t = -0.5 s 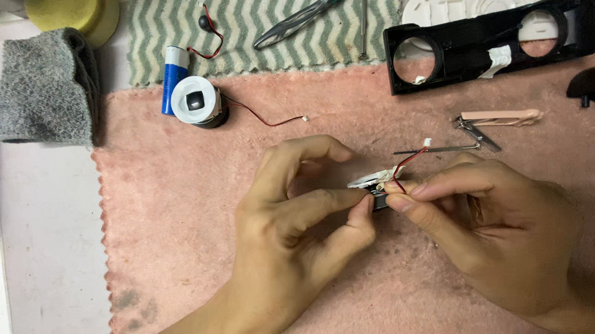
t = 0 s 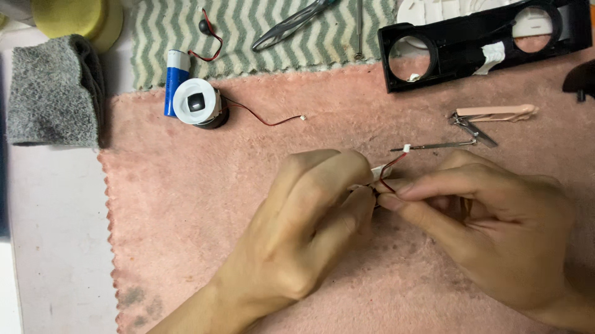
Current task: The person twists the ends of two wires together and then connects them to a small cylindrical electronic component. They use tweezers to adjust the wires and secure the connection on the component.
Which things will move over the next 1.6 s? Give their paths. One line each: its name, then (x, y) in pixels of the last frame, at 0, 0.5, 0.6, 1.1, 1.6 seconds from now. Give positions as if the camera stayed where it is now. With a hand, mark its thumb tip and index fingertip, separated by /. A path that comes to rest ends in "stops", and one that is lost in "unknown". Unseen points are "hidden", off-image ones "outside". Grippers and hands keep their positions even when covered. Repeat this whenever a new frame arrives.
red and black wire with white connector: (383, 171) (375, 158) (374, 157) (379, 167) (384, 159)
left hand: (358, 207)/(364, 175) (364, 188)/(368, 180) (365, 188)/(366, 180) (371, 184)/(369, 179) (364, 195)/(377, 181)
right hand: (384, 203)/(398, 193) (391, 189)/(394, 179) (392, 191)/(398, 179) (390, 198)/(397, 181) (390, 191)/(401, 175)

